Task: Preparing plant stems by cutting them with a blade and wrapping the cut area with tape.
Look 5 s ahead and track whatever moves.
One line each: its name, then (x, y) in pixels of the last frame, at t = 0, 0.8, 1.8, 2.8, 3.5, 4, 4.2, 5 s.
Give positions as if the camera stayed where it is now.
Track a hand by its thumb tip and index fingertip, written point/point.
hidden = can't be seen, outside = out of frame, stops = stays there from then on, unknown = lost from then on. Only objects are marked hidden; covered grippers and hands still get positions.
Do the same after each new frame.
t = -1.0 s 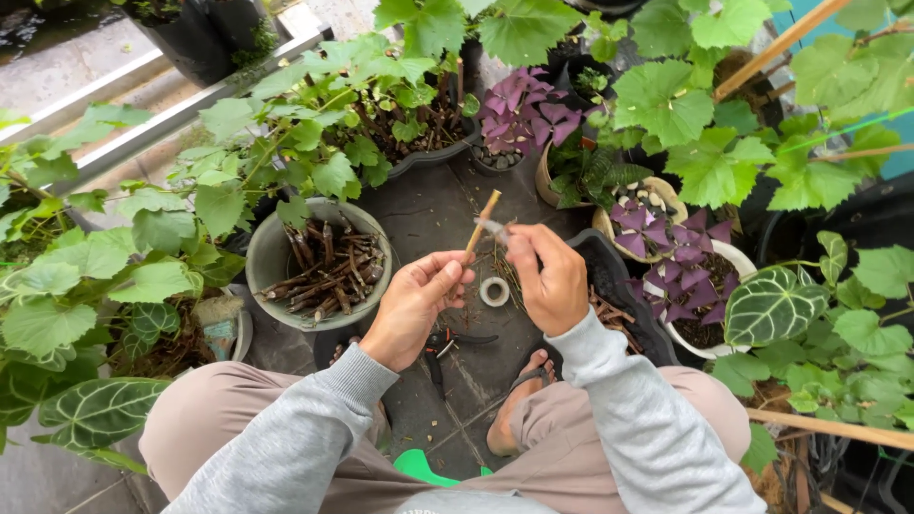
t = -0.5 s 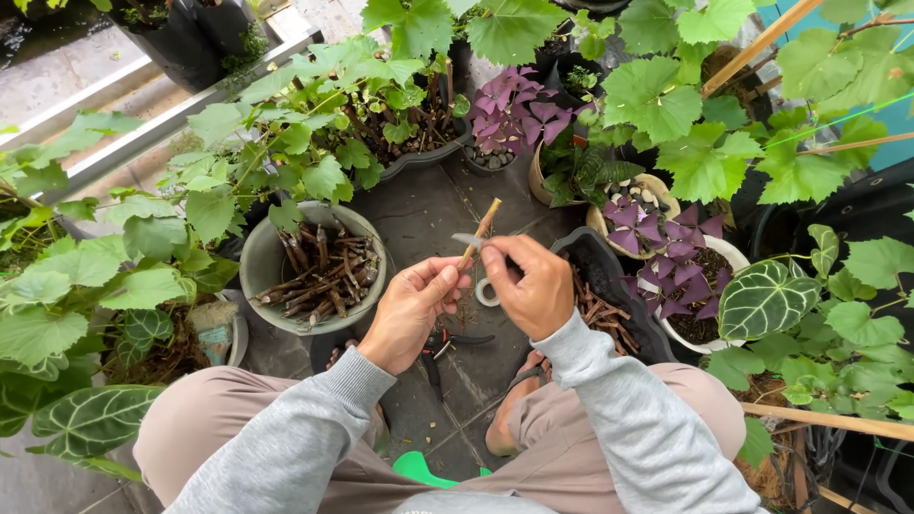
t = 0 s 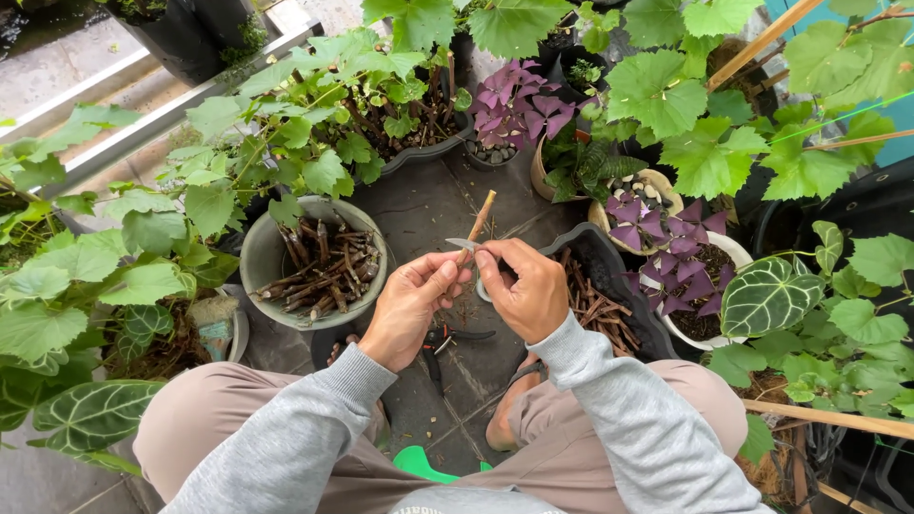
brown plant stem cutting: (473, 237) (462, 239) (447, 255) (432, 238) (451, 258) (440, 246) stops
small knife with black handle: (477, 248) (475, 251) (467, 275) (464, 282) (457, 286) (470, 277) stops
left hand: (456, 263)/(466, 254) (453, 258)/(462, 247) (442, 239)/(459, 244) (425, 225)/(444, 226) (447, 247)/(464, 247) (438, 235)/(450, 232) (448, 241)/(457, 240) (448, 237)/(447, 240)
right hand: (480, 250)/(477, 254) (479, 252)/(472, 261) (467, 272)/(462, 280) (464, 278)/(457, 287) (458, 282)/(462, 295) (473, 274)/(471, 285) (466, 274)/(466, 283) (466, 272)/(467, 280)

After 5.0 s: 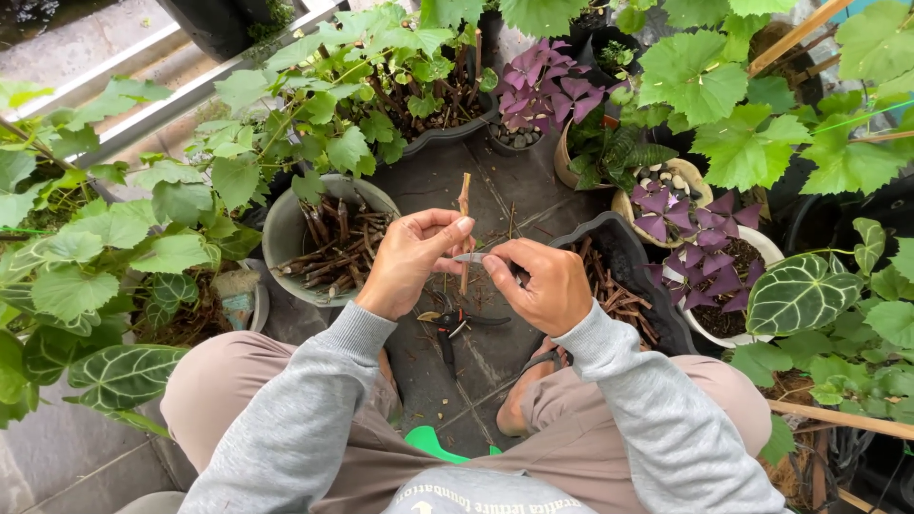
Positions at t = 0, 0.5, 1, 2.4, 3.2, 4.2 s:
brown plant stem cutting: (466, 234) (440, 211) (449, 219) (474, 269) (480, 276) (483, 276)
small knife with black handle: (487, 258) (469, 296) (472, 283) (510, 236) (501, 239) (513, 218)
left hand: (472, 219)/(470, 222) (442, 194)/(445, 199) (453, 203)/(452, 209) (473, 251)/(482, 235) (482, 258)/(488, 251) (484, 260)/(490, 248)
right hand: (488, 255)/(488, 263) (469, 295)/(476, 300) (475, 281)/(477, 286) (514, 238)/(501, 209) (505, 244)/(492, 209) (521, 221)/(506, 200)

